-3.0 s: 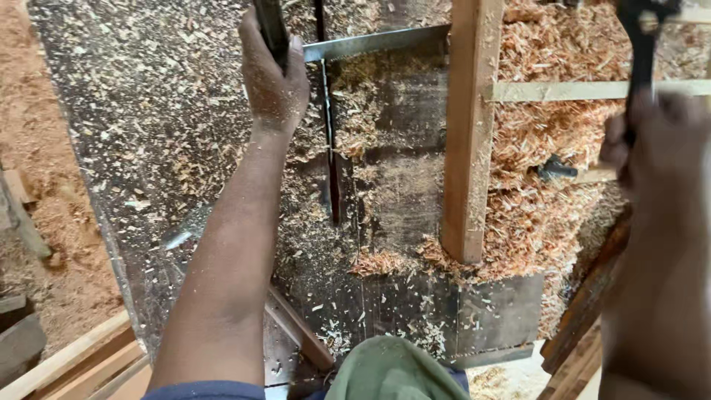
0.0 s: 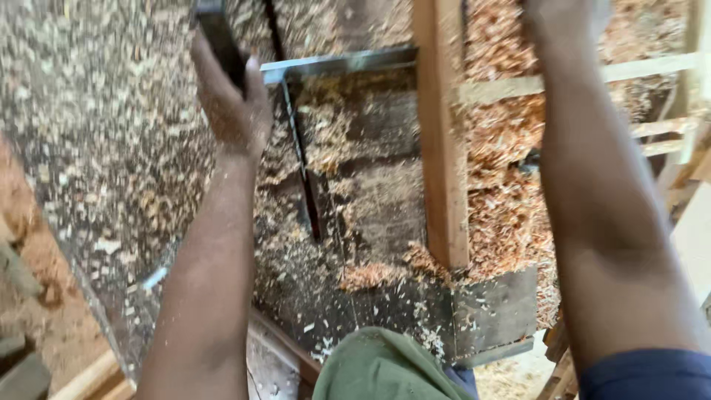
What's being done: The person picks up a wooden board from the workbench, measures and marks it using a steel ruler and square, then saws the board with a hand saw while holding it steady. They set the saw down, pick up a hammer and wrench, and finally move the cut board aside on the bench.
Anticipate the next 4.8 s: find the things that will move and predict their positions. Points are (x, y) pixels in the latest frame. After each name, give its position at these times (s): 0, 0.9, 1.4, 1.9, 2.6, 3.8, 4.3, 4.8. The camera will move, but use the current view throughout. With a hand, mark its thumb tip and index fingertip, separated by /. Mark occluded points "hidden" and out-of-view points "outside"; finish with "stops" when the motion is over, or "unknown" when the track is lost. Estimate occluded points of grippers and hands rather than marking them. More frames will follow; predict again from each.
steel try square with black handle: (300, 68) (304, 71) (309, 70) (306, 67) (311, 70) (322, 67) (315, 70) (281, 75)
black adjustable wrench: hidden hidden outside outside outside outside (577, 115) (571, 225)
left hand: (246, 45)/(192, 12) (248, 65)/(209, 34) (254, 67)/(234, 52) (256, 63)/(220, 40) (255, 59)/(221, 36) (259, 65)/(254, 69) (255, 64)/(239, 58) (247, 55)/(216, 28)
right hand: (507, 3)/outside outside outside outside outside outside/(599, 9) unknown

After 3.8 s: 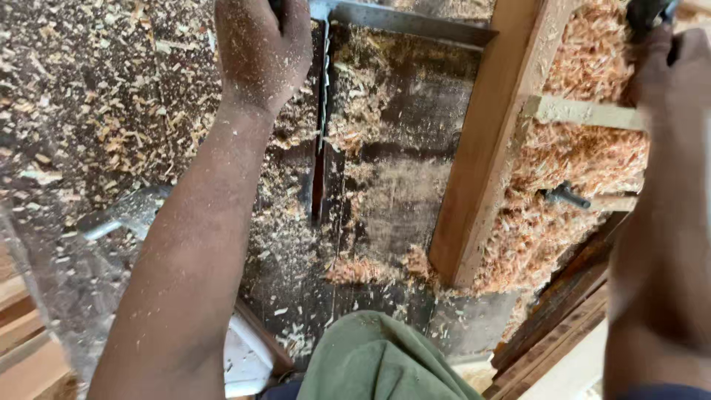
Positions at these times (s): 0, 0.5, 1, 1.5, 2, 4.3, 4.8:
steel try square with black handle: (367, 14) (357, 16) (313, 8) (337, 8) (325, 3) hidden hidden
black adjustable wrench: (658, 24) (604, 150) (559, 255) (568, 197) (550, 191) hidden (503, 232)
claw hammer with wooden handle: (244, 316) (244, 316) (244, 316) (244, 316) (244, 316) (244, 316) (222, 324)

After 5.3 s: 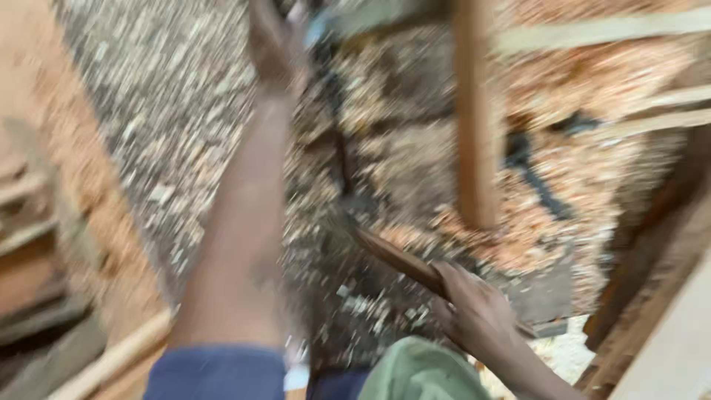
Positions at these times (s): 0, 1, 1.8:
steel try square with black handle: (350, 20) (315, 53) (337, 40)
left hand: (307, 6)/outside (261, 51)/(216, 12) (280, 32)/(250, 3)
right hand: (437, 301)/(439, 266) outside (674, 127)/(684, 132)

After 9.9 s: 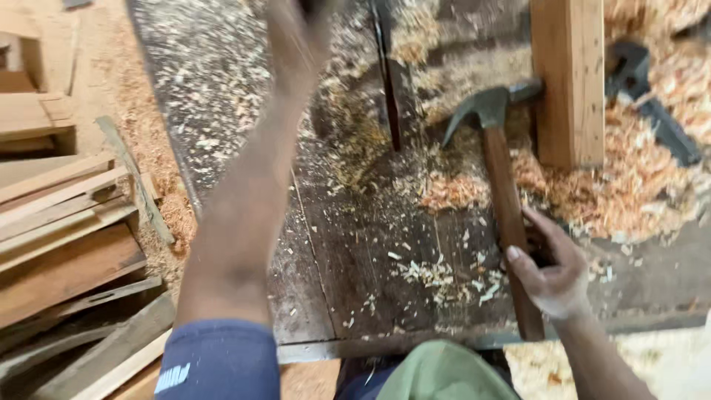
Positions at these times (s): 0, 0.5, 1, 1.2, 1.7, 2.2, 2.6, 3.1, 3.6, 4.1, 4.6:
steel try square with black handle: hidden hidden hidden (321, 34) (268, 223) (270, 221) (271, 221) (266, 219) (300, 212) (604, 162) (398, 89)
claw hammer with wooden handle: (503, 189) (502, 190) (498, 192) (494, 182) (498, 194) (498, 194) (498, 194) (498, 194) (585, 204) (642, 115) (640, 113)
right hand: (513, 247)/(529, 208) (510, 257)/(529, 219) (489, 244)/(512, 203) (482, 232)/(500, 190) (621, 225)/(679, 200) (630, 228)/(684, 213) (627, 227)/(680, 214) (514, 255)/(539, 215) (597, 317)/(594, 253) (623, 175)/(655, 136) (617, 234)/(617, 213)

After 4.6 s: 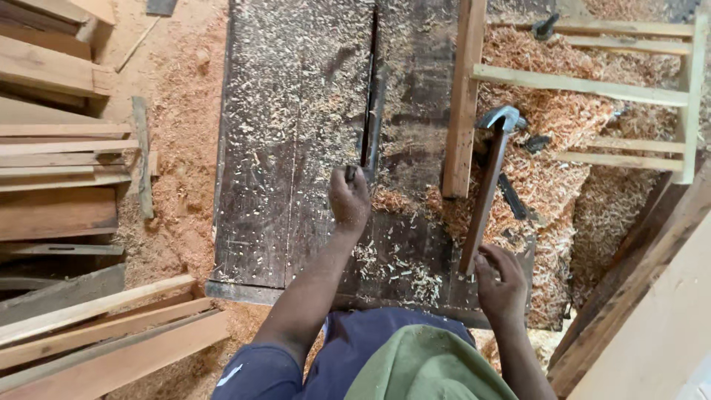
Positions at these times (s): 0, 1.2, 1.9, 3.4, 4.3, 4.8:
steel try square with black handle: (373, 139) (435, 238) (433, 210) (389, 209) (382, 229) (217, 219)
left hand: (360, 169)/(357, 172) (423, 260)/(407, 260) (415, 243)/(399, 247) (349, 251)/(340, 257) (344, 264)/(336, 271) (225, 216)/(228, 224)
right hand: (481, 259)/(483, 247) (447, 267)/(449, 248) (436, 277)/(443, 254) (462, 271)/(465, 253) (426, 278)/(427, 259) (458, 262)/(460, 245)

